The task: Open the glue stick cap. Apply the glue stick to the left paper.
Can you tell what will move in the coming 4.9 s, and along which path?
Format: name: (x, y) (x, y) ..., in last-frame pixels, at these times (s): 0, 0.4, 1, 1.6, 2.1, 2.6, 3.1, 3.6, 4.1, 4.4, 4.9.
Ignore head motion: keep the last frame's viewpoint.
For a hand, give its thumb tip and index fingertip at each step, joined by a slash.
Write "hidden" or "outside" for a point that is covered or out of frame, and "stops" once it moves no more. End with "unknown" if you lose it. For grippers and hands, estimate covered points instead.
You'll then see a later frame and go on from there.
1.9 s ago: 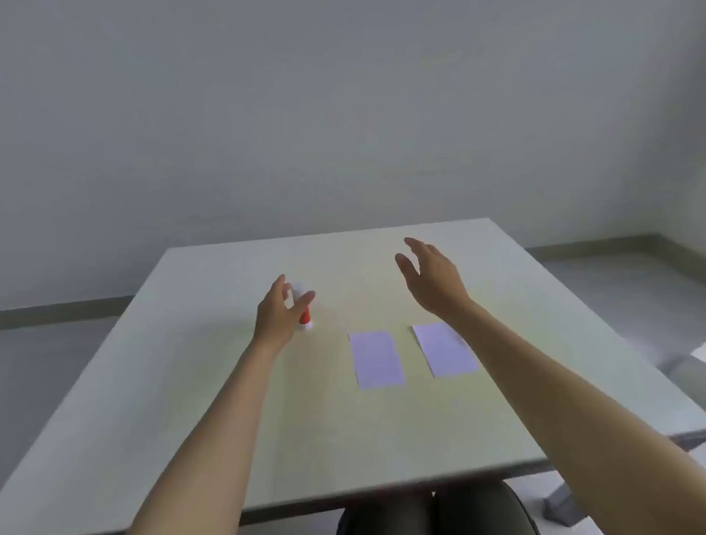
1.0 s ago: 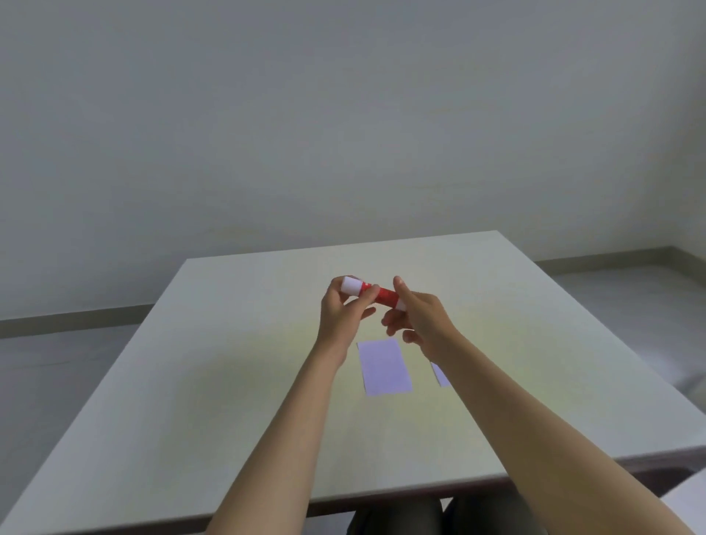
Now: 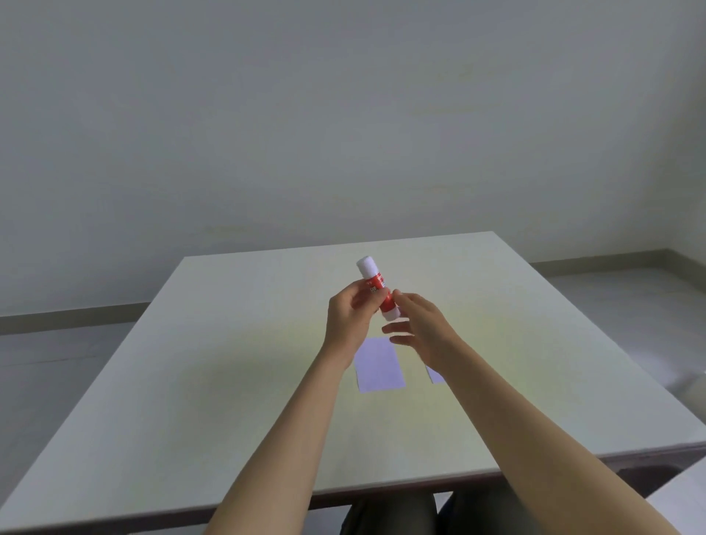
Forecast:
red and white glue stick: (382, 293) (369, 297) (368, 300) (354, 289) (340, 296) (358, 285) (367, 289) (372, 287) (369, 286) (375, 287) (379, 287)
white glue stick cap: (367, 267) (388, 282) (392, 290) (429, 264) (473, 308) stops
left hand: (385, 288)/(387, 287) (377, 301)/(377, 278) (375, 305)/(379, 281) (359, 296)/(359, 285) (341, 298)/(342, 297) (361, 286)/(357, 279) (371, 299)/(373, 284) (370, 293)/(371, 277) (376, 294)/(377, 284) (378, 294)/(379, 288) (380, 289)/(377, 284)
right hand: (393, 293)/(384, 303) (380, 263)/(395, 274) (384, 286)/(388, 287) (429, 267)/(428, 256) (479, 305)/(475, 302) (399, 271)/(396, 269) (368, 280)/(373, 279) (377, 276)/(381, 284) (377, 277)/(373, 270) (380, 278)/(377, 278) (384, 275)/(381, 277)

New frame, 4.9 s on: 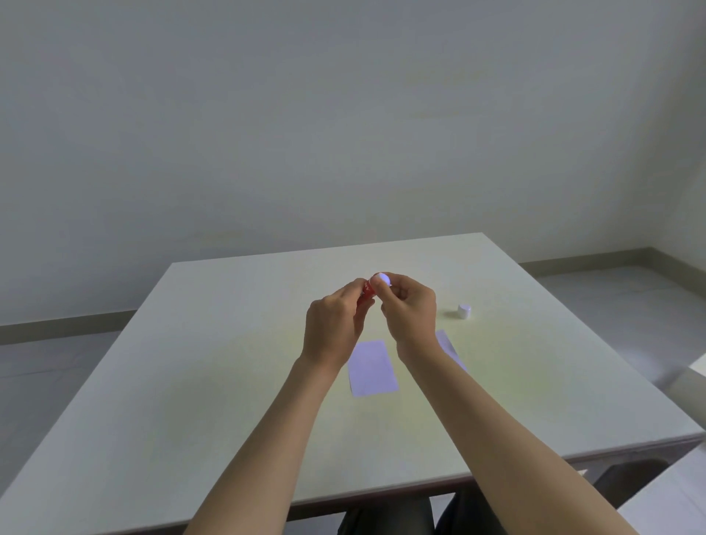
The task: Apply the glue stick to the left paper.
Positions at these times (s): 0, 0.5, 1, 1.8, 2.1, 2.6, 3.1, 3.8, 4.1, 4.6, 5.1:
red and white glue stick: (370, 290) (360, 282) (406, 299) (367, 331) (364, 331) (383, 328) (361, 333) (371, 366) (383, 377) (385, 340) (396, 360)
left hand: (371, 291)/(368, 287) (369, 277)/(360, 275) (374, 344)/(370, 312) (358, 384)/(342, 321) (358, 383)/(328, 319) (361, 384)/(337, 327) (362, 385)/(340, 329) (360, 385)/(354, 342) stops
right hand: (375, 278)/(372, 279) (385, 281)/(382, 272) (414, 303)/(408, 304) (368, 327)/(369, 328) (363, 328)/(364, 327) (382, 325)/(383, 324) (358, 334)/(361, 335) (367, 365)/(374, 367) (380, 370)/(387, 374) (380, 339)/(383, 340) (393, 358)/(397, 361)

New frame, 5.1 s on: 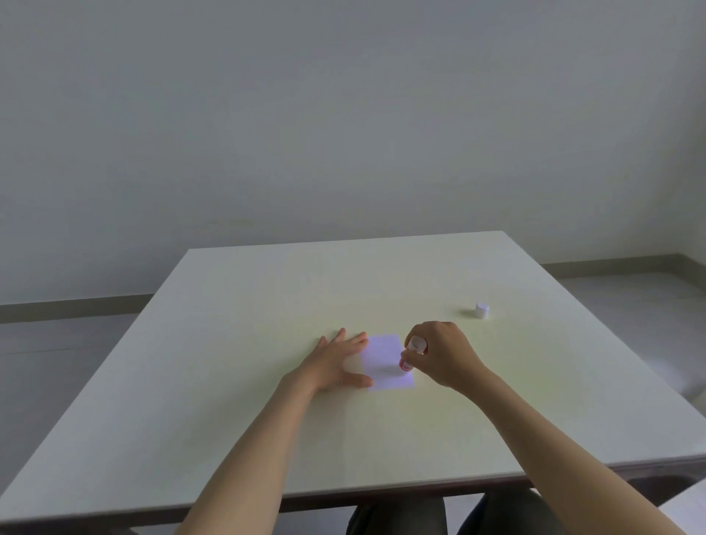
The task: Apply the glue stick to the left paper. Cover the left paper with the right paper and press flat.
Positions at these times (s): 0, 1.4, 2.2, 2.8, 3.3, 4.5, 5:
red and white glue stick: (411, 356) (434, 319) (396, 314) (301, 297) (307, 307) stops
light purple paper sheet: (454, 355) (454, 355) (454, 355) (454, 355) (454, 355) (391, 324) (382, 344)
left hand: (373, 380)/(367, 335) (373, 378)/(367, 340) (401, 310)/(404, 313) (302, 296)/(307, 309) (307, 309)/(311, 315) (366, 322)/(367, 325) (359, 341)/(360, 347)
right hand: (408, 354)/(412, 357) (439, 310)/(436, 315) (406, 316)/(394, 318) (461, 332)/(477, 322) (456, 337)/(463, 325) (417, 304)/(414, 306) (404, 340)/(406, 344)

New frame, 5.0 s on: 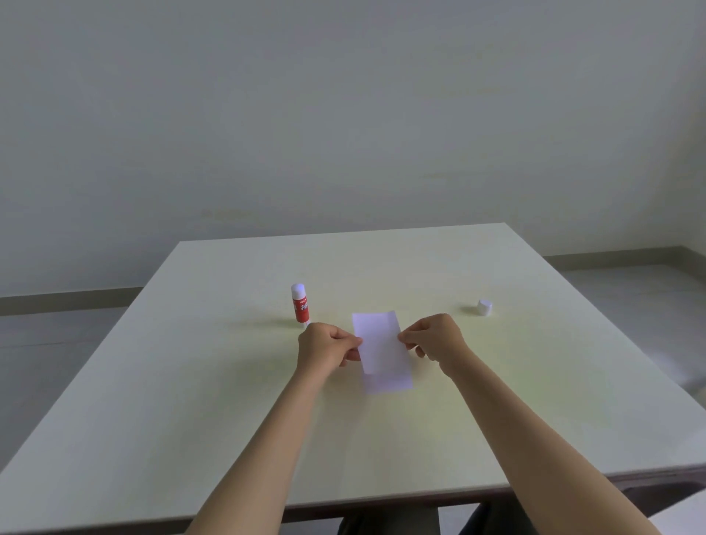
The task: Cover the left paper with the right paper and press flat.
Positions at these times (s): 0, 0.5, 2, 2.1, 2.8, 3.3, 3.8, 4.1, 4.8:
light purple paper sheet: (381, 343) (382, 355) (384, 360) stops
left hand: (356, 341)/(357, 348) (358, 354)/(355, 360) (368, 374)/(364, 346) (370, 379)/(364, 348) stops
right hand: (403, 340)/(405, 344) (404, 351)/(404, 354) (408, 352)/(405, 352) (407, 350)/(396, 337) (405, 355)/(379, 352) (435, 397)/(418, 405) (406, 406)/(384, 407) (402, 350)/(382, 352) (416, 390)/(399, 377)

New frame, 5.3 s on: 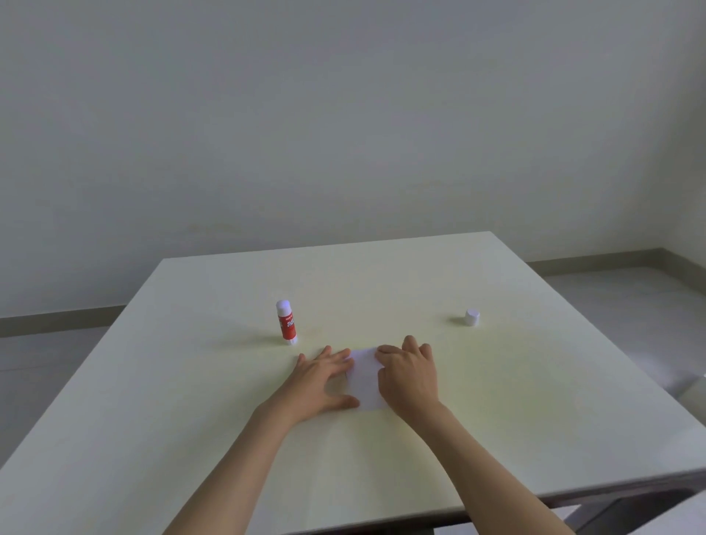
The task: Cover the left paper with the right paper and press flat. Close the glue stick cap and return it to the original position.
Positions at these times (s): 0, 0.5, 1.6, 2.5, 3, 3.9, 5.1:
red and white glue stick: (287, 323) (287, 323) (287, 323) (287, 323) (287, 323) (287, 323) (347, 330)
white glue stick cap: (472, 318) (472, 318) (472, 318) (472, 318) (472, 318) (472, 318) (370, 309)
left hand: (357, 398)/(355, 355) (362, 399)/(354, 353) (358, 399)/(351, 350) (359, 401)/(356, 360) (358, 397)/(350, 350) (297, 330)/(279, 319) (348, 338)/(353, 325)
right hand: (396, 365)/(382, 368) (400, 421)/(378, 430) (408, 387)/(385, 383) (425, 381)/(396, 374) (412, 393)/(395, 397) (470, 336)/(478, 305) (377, 316)/(379, 304)

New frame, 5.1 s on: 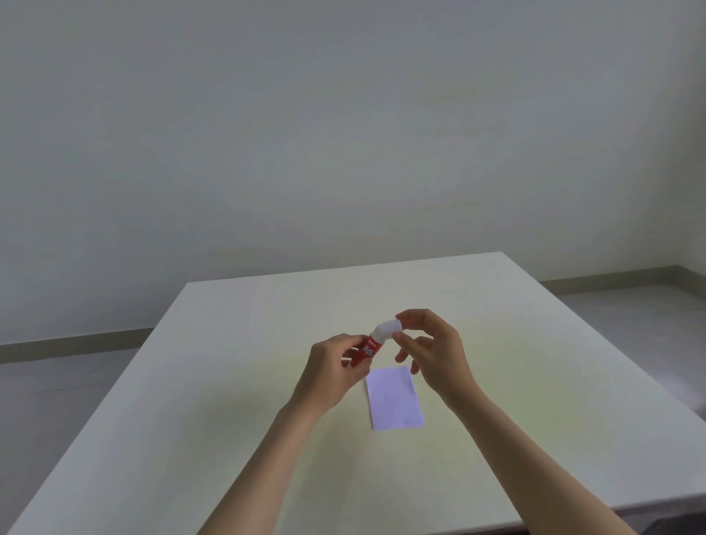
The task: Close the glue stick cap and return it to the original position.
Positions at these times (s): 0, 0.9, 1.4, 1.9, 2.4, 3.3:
red and white glue stick: (368, 349) (384, 360) (385, 350) (335, 317) (298, 331) (296, 339)
white glue stick cap: (392, 328) (406, 346) (403, 331) (334, 295) (293, 312) (293, 322)
left hand: (369, 356)/(374, 343) (387, 367)/(394, 352) (391, 356)/(396, 346) (335, 321)/(333, 317) (296, 331)/(298, 334) (299, 345)/(299, 338)
right hand: (397, 334)/(399, 322) (392, 337)/(408, 348) (396, 340)/(393, 331) (413, 325)/(414, 333) (422, 337)/(418, 340) (419, 346)/(414, 345)

